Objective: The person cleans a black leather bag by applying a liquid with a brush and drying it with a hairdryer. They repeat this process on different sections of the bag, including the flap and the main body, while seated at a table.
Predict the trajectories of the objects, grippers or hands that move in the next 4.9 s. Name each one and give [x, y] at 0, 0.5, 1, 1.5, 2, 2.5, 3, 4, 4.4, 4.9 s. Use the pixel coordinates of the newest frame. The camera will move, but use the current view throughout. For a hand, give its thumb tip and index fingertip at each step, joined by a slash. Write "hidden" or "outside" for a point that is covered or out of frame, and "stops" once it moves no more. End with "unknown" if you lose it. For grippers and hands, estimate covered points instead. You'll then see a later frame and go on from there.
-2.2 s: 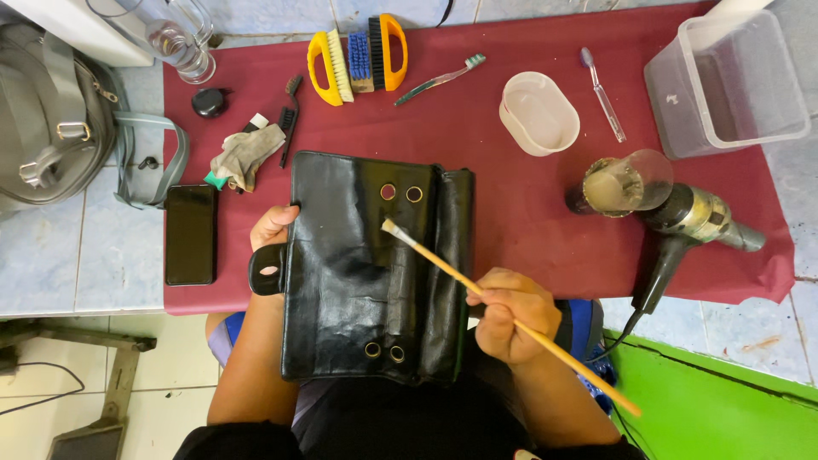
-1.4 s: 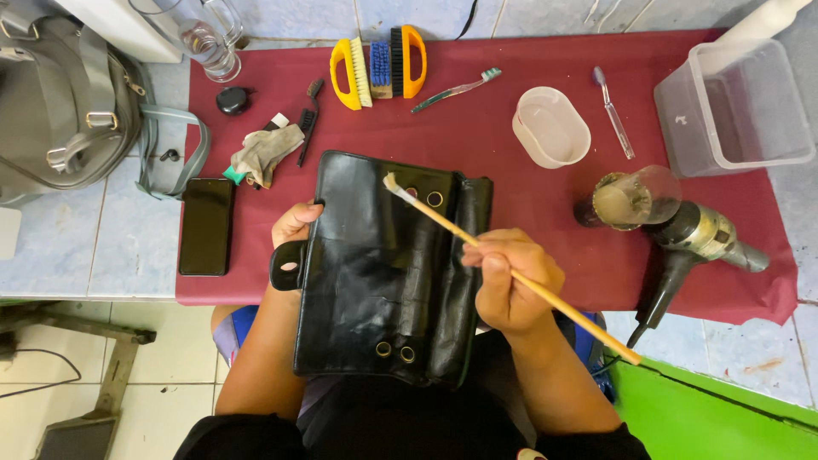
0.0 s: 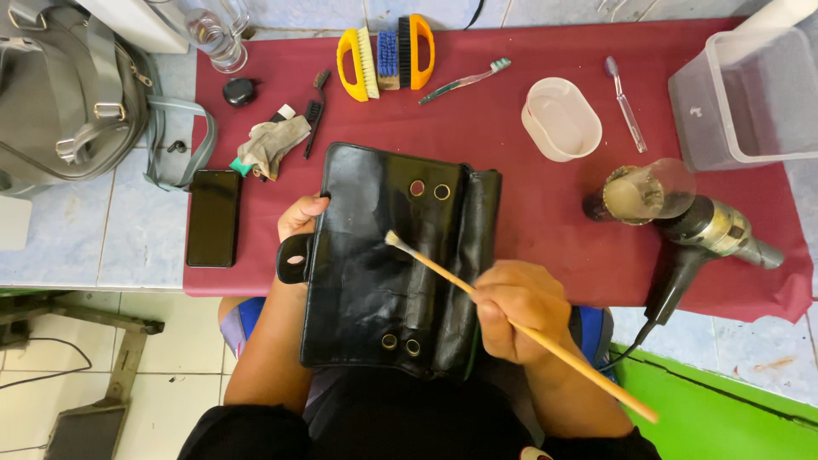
long wooden paintbrush: [521, 327] [522, 296] [514, 322] [552, 277] [536, 304] [540, 293] [576, 291] [567, 279] [536, 296] [561, 288]
left hand: [328, 207]/[339, 202] [331, 204]/[343, 201] [315, 200]/[336, 195] [298, 203]/[319, 195] [309, 204]/[334, 195] [304, 205]/[320, 193] [296, 204]/[315, 196] [316, 203]/[338, 199] [318, 200]/[337, 193] [310, 200]/[327, 193]
right hand: [481, 307]/[475, 301] [494, 280]/[481, 276] [511, 321]/[498, 307] [539, 276]/[523, 268] [521, 294]/[506, 285] [524, 284]/[511, 269] [549, 270]/[533, 264] [548, 268]/[527, 266] [517, 279]/[500, 277] [539, 272]/[520, 268]

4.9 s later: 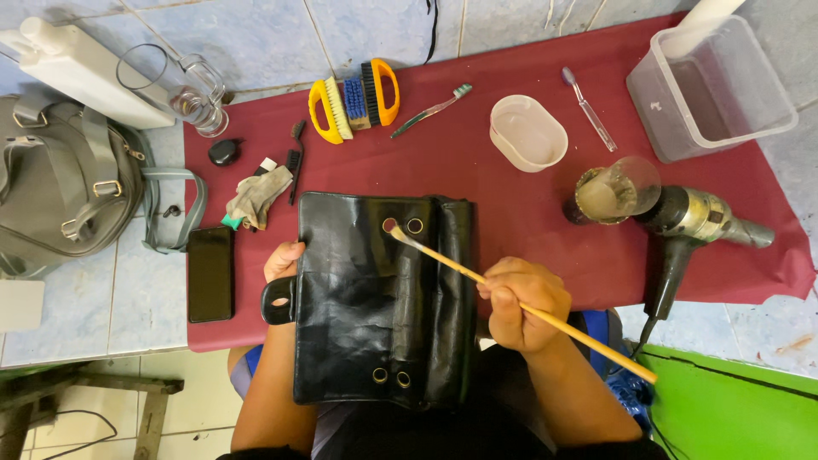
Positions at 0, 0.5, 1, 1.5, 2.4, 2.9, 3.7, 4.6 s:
long wooden paintbrush: [524, 305] [504, 328] [515, 348] [534, 345] [511, 351] [503, 368] [527, 349] [513, 320]
left hand: [295, 248]/[310, 239] [300, 247]/[315, 236] [302, 254]/[307, 242] [298, 248]/[314, 238] [307, 250]/[326, 237] [302, 258]/[312, 244] [296, 252]/[316, 245] [317, 249]/[326, 246]
right hand: [499, 293]/[485, 290] [477, 321]/[464, 312] [484, 340]/[476, 329] [500, 330]/[489, 325] [493, 339]/[486, 329] [484, 355]/[478, 342] [512, 346]/[499, 335] [506, 310]/[492, 302]

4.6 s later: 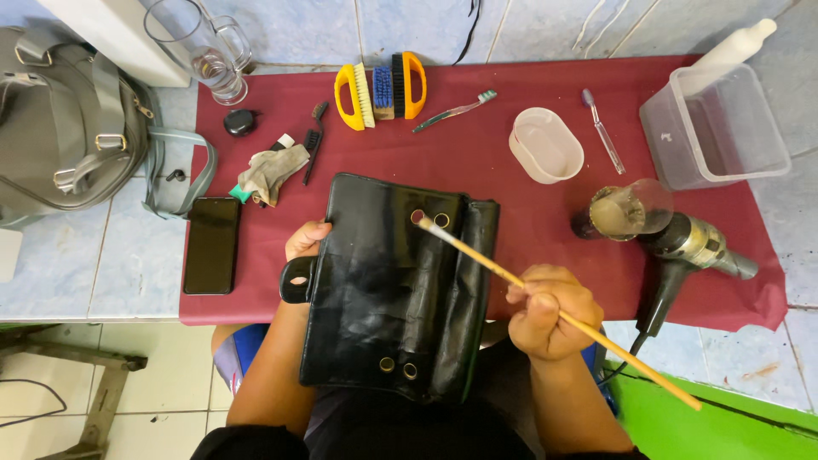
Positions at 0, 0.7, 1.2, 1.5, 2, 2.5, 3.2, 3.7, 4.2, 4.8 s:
black leather bag: [397, 289] [403, 290] [384, 282] [378, 271] [388, 271] [382, 259] [376, 266] [375, 265] [376, 267] [369, 268]
long wooden paintbrush: [560, 313] [562, 303] [754, 239] [700, 251] [681, 243] stops
worn grey and black hairdryer: [686, 244] [686, 244] [686, 244] [686, 244] [692, 244] [677, 348] [483, 209] [454, 194] [427, 183] [416, 198]
left hand: [334, 232]/[345, 229] [325, 235]/[341, 226] [314, 221]/[327, 190] [311, 209]/[335, 190] [322, 212]/[350, 211] [323, 201]/[320, 144] [322, 207]/[339, 157] [320, 202]/[328, 157] [322, 186]/[321, 159] [297, 160]/[318, 172]
right hand: [545, 305]/[525, 297] [540, 289]/[524, 284] [715, 226]/[712, 241] [656, 254]/[713, 233] [651, 287]/[685, 302] [618, 386]/[618, 390] [478, 303]/[473, 283] [456, 289]/[453, 283] [437, 280]/[434, 275] [436, 283]/[445, 281]

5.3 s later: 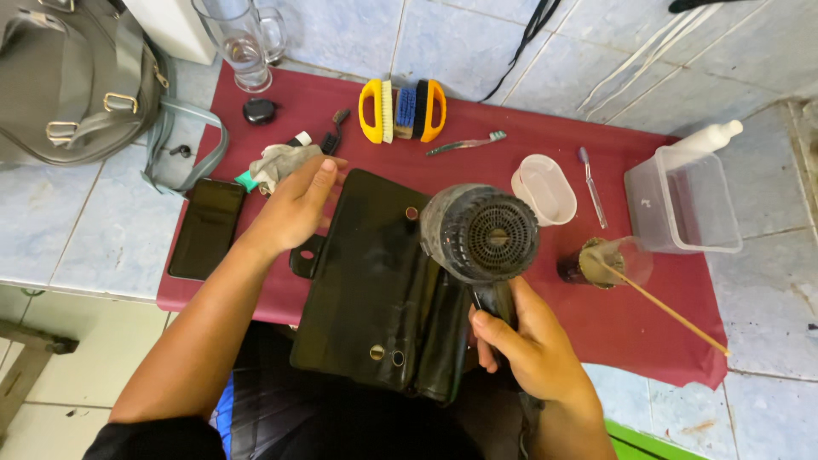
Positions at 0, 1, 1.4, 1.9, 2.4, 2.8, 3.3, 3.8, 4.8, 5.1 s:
worn grey and black hairdryer: [477, 238] [458, 211] [482, 256] [498, 252] [511, 228] [504, 206] [544, 218] [553, 279] [519, 209] [530, 212]
left hand: [330, 167]/[350, 175] [326, 165]/[349, 175] [322, 164]/[349, 172] [311, 160]/[347, 170] [317, 166]/[346, 169] [343, 188]/[346, 169] [349, 212]/[344, 168] stops
right hand: [481, 318]/[485, 322] [465, 291]/[460, 292] [494, 335]/[488, 338] [507, 333]/[494, 343] [518, 314]/[496, 303] [503, 292]/[484, 289] [538, 301]/[515, 294] [566, 360]/[528, 353] [509, 299]/[488, 299] [512, 293]/[498, 294]

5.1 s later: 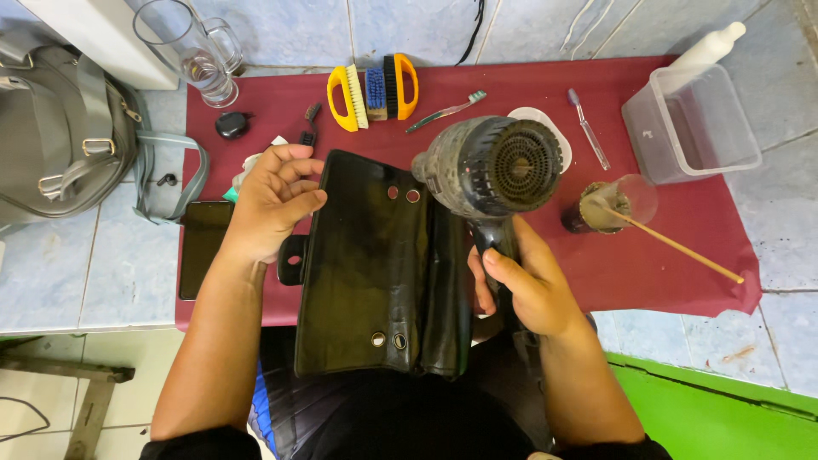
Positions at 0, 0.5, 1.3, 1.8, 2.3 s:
worn grey and black hairdryer: [488, 172] [480, 205] [610, 330] [684, 291] [675, 225]
left hand: [322, 203]/[307, 162] [323, 204]/[306, 165] [290, 192]/[310, 169] [303, 268]/[309, 269] [297, 209]/[381, 197]
right hand: [484, 259]/[473, 262] [498, 294]/[475, 288] [576, 391]/[560, 387] [648, 327]/[667, 341] [639, 260]/[668, 270]

